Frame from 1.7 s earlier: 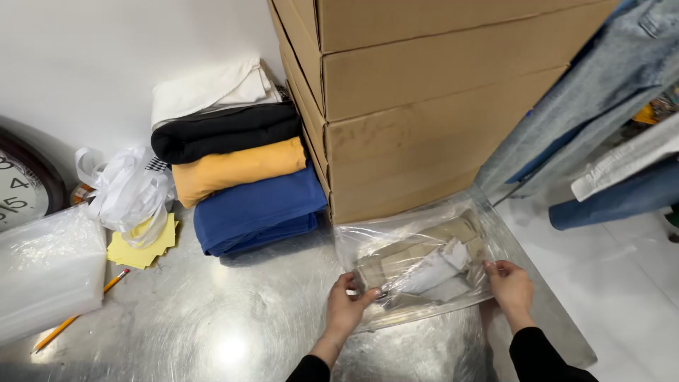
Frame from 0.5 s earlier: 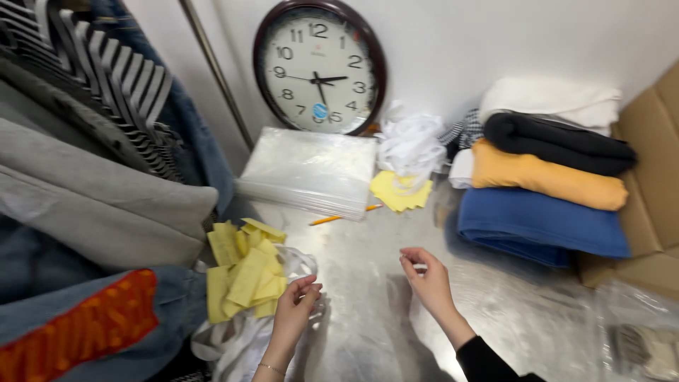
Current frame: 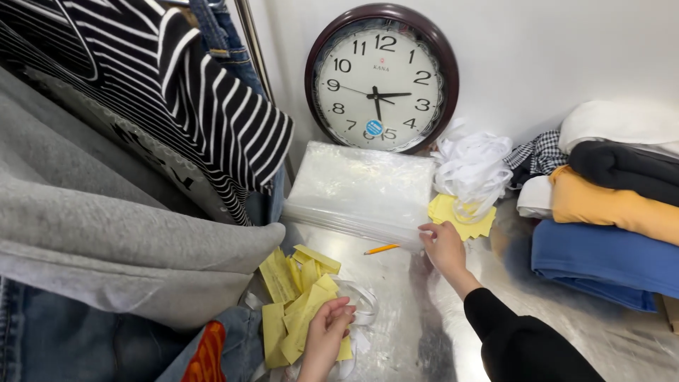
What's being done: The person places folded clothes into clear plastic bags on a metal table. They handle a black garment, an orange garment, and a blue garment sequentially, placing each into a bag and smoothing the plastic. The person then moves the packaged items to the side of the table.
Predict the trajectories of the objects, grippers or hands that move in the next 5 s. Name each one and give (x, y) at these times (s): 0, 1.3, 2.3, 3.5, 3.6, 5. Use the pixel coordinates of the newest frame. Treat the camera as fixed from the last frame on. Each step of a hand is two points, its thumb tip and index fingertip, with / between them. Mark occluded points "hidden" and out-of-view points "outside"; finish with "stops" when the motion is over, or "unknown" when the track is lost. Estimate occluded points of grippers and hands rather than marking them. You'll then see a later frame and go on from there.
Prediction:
clear plastic zip bag: (361, 191) (494, 356) (543, 375) (458, 331) (469, 345) (530, 327)
left hand: (348, 311)/(350, 301) outside/(417, 376) outside outside outside outside
right hand: (422, 233)/(420, 229) outside outside/(510, 373) outside (678, 313)/(669, 297) outside

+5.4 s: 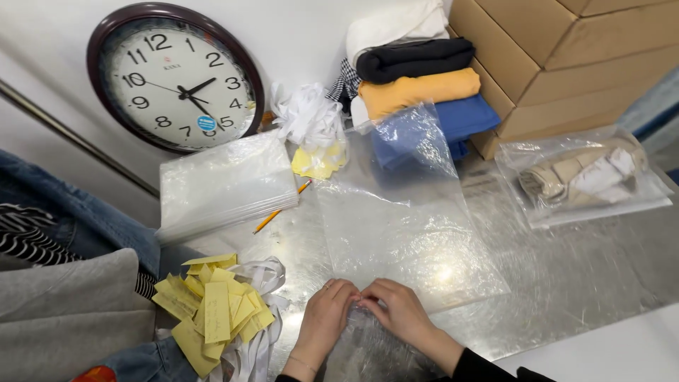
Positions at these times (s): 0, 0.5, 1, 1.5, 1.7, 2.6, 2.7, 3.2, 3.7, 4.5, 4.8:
clear plastic zip bag: (403, 218) (376, 216) (370, 231) (369, 230) (369, 230) (369, 230) (369, 230) (383, 217) (392, 205) (443, 254) (438, 253)
rolled black garment: (414, 59) (414, 59) (414, 59) (414, 59) (411, 67) (477, 168) (470, 216) (484, 338) (464, 347) (424, 237) (419, 232)
left hand: (355, 296)/(355, 298) (306, 289)/(308, 291) (303, 290)/(308, 293) (401, 190)/(399, 190) (410, 162)/(411, 162) (393, 277)/(394, 270) (390, 315)/(385, 297) (376, 311)/(372, 291) (397, 275)/(396, 278) (450, 328)/(449, 325) (405, 331)/(394, 314)
right hand: (360, 302)/(363, 302) (447, 295)/(450, 288) (470, 294)/(475, 296) (457, 89)/(456, 66) (424, 82)/(418, 49) (487, 167)/(444, 164) (482, 206)/(440, 206) (497, 347)/(466, 333) (480, 360)/(458, 346) (423, 234)/(431, 245) (417, 241)/(443, 233)

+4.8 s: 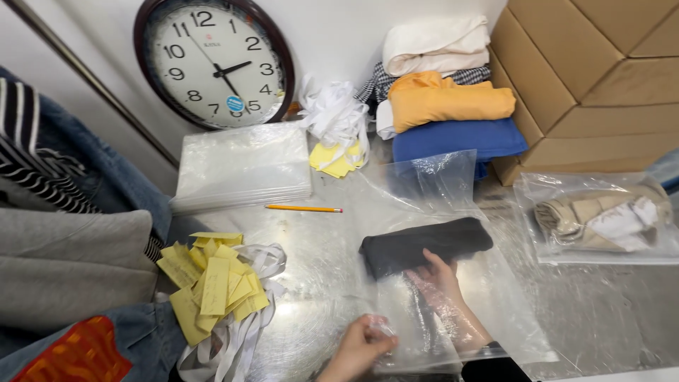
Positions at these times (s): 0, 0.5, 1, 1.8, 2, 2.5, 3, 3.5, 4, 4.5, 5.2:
clear plastic zip bag: (440, 271) (403, 281) (390, 295) (417, 298) (421, 294) (429, 328) (421, 320) (408, 317) (407, 332) (424, 331) (433, 345)
rolled black garment: (426, 246) (384, 237) (346, 283) (375, 224) (392, 213) (407, 249) stops
left hand: (396, 341)/(388, 323) outside/(357, 359) (334, 332)/(331, 324) outside/(386, 345) (347, 354)/(354, 322) outside outside outside outside outside outside
right hand: (424, 255)/(450, 252) (387, 243)/(397, 239) (357, 278)/(356, 279) (381, 224)/(401, 221) (395, 213)/(423, 221) (440, 340)/(477, 301) outside outside outside outside outside

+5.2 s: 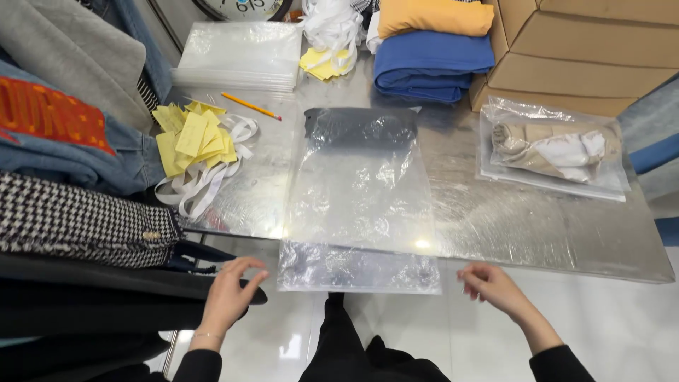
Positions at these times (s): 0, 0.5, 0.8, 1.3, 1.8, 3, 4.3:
clear plastic zip bag: (361, 202) (362, 185) (362, 181) (359, 167) (358, 151) stops
left hand: (266, 274)/(264, 270) (299, 212)/(307, 181) (298, 215)/(315, 205) (293, 133)/(306, 167) (329, 142)/(316, 127) (350, 148)/(341, 123) (287, 182)/(295, 178)
right hand: (461, 275)/(459, 284) (431, 221)/(417, 202) (419, 226)/(404, 216) (440, 154)/(421, 188) (395, 150)/(419, 126) (362, 151)/(372, 128) (433, 185)/(431, 187)

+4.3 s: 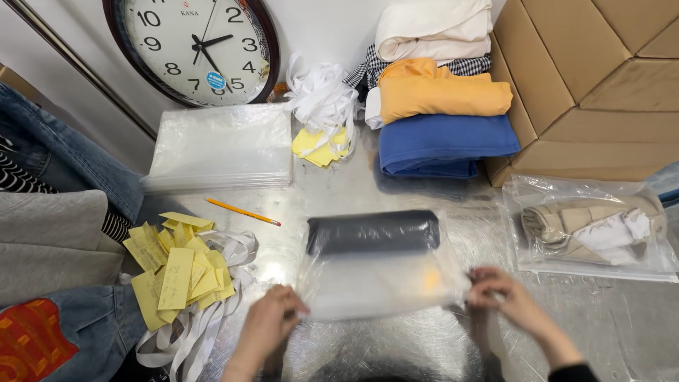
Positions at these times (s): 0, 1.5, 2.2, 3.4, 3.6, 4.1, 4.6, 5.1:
clear plastic zip bag: (377, 265) (370, 285) (587, 232) (569, 225) (575, 223) (566, 210) stops
rolled black garment: (373, 233) (369, 247) (599, 200) (570, 196) (568, 192) stops
left hand: (299, 320)/(307, 313) (323, 269)/(306, 270) (547, 223)/(516, 208) (577, 260)/(592, 209) (586, 255)/(604, 202) (523, 246)/(515, 226) (303, 232)/(298, 218) (206, 198)/(205, 186)
right hand: (470, 298)/(467, 297) (426, 247)/(429, 255) outside (614, 217)/(627, 191) (611, 212)/(627, 185) (594, 222)/(587, 218) (413, 192)/(404, 193) (303, 170)/(302, 166)

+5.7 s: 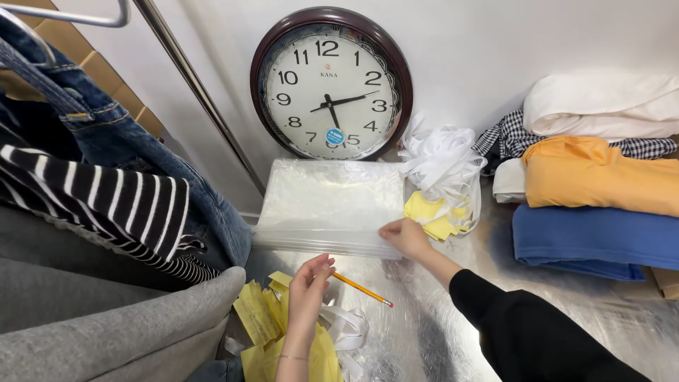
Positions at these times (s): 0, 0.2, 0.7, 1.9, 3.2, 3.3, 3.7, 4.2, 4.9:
clear plastic zip bag: (331, 204) (330, 187) (457, 361) outside outside outside (485, 373) (474, 354) (458, 341)
left hand: (326, 265)/(329, 257) (305, 261)/(323, 256) (377, 323)/(379, 318) (425, 361)/(426, 362) outside outside outside outside outside
right hand: (379, 232)/(379, 231) (393, 208)/(386, 204) outside outside outside outside (569, 226)/(571, 228) outside/(524, 369) outside

